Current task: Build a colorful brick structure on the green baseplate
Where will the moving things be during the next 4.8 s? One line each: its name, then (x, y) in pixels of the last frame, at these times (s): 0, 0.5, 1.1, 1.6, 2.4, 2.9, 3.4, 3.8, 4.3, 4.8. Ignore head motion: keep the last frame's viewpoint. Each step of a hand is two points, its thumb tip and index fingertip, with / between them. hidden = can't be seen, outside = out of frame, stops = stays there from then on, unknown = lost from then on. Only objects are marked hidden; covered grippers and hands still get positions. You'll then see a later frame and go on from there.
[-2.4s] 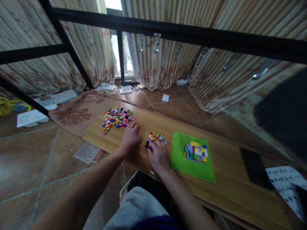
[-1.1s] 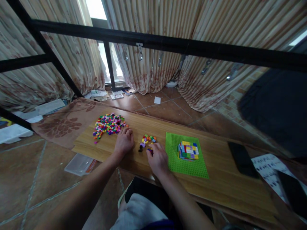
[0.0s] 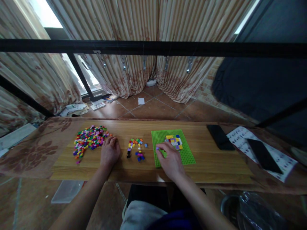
lavender brick: (157, 148) (179, 143) (177, 141) (176, 143) hidden hidden hidden hidden hidden hidden
right hand: (159, 150)/(156, 148) (182, 145)/(179, 142) (180, 144)/(176, 141) (177, 142)/(180, 136) (178, 142)/(180, 135) (183, 141)/(182, 136) (180, 140)/(179, 136) (179, 140)/(179, 136) (187, 140)/(182, 138) (182, 142)/(184, 137)

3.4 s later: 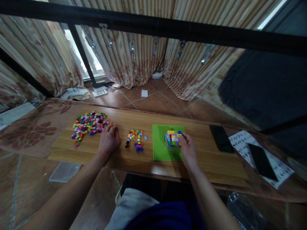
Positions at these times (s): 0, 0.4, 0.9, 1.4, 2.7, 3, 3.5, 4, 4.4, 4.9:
magenta brick: (139, 148) (139, 148) (139, 148) (139, 148) (152, 148) (149, 151) (144, 152) stops
right hand: (181, 136)/(180, 133) (180, 136)/(180, 132) (189, 137)/(183, 135) (183, 138)/(185, 134) (154, 149)/(151, 148) (152, 152)/(149, 151) (145, 153)/(143, 153) (147, 148)/(143, 147) (139, 152)/(135, 149) (142, 153)/(140, 150)

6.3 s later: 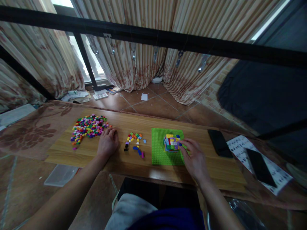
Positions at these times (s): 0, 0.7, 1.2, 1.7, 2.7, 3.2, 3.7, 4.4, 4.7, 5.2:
right hand: (181, 147)/(178, 142) (176, 145)/(178, 139) (176, 142)/(179, 134) (178, 142)/(181, 136) (177, 141)/(178, 136) (177, 141)/(178, 136) (177, 142)/(179, 138) (178, 146)/(183, 140) (154, 161)/(151, 155) (147, 145)/(145, 141)

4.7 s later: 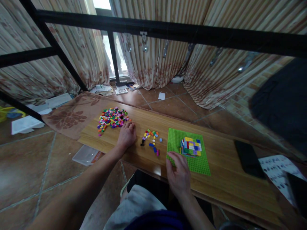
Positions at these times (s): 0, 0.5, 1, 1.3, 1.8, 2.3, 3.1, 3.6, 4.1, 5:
light blue brick: (161, 140) (161, 140) (161, 142) (168, 147) (194, 147) (193, 147) hidden hidden hidden hidden
right hand: (170, 161)/(168, 154) (163, 143)/(161, 139) (159, 143)/(158, 143) (168, 149)/(166, 146) (196, 148)/(193, 144) (194, 148)/(193, 144) (194, 145)/(201, 140) (198, 146)/(201, 141) stops

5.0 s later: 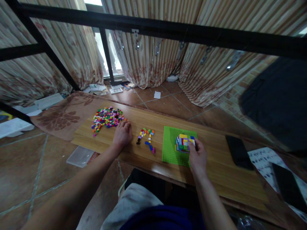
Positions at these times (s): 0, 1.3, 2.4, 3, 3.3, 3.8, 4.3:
yellow brick: (150, 139) (150, 139) (156, 149) (160, 147) (186, 142) (185, 141) hidden
right hand: (190, 141)/(192, 138) (162, 140)/(159, 137) (157, 149)/(155, 151) (163, 148)/(159, 147) (189, 144)/(185, 141) (189, 143)/(185, 140) (188, 140)/(194, 135)

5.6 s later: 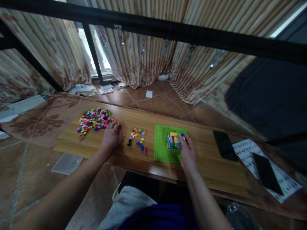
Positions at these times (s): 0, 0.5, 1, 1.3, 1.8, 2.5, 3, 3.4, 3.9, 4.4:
magenta brick: (145, 150) (145, 150) (145, 150) (145, 150) (145, 150) (145, 151) (146, 147) (156, 142) (166, 145) (176, 142)
right hand: (181, 137)/(182, 134) (179, 138)/(182, 134) (179, 137)/(182, 133) (178, 137)/(181, 133) (179, 150)/(178, 144) (146, 153)/(144, 149) (147, 148)/(143, 146) (157, 144)/(154, 140) (166, 147)/(165, 142) (177, 145)/(175, 139)

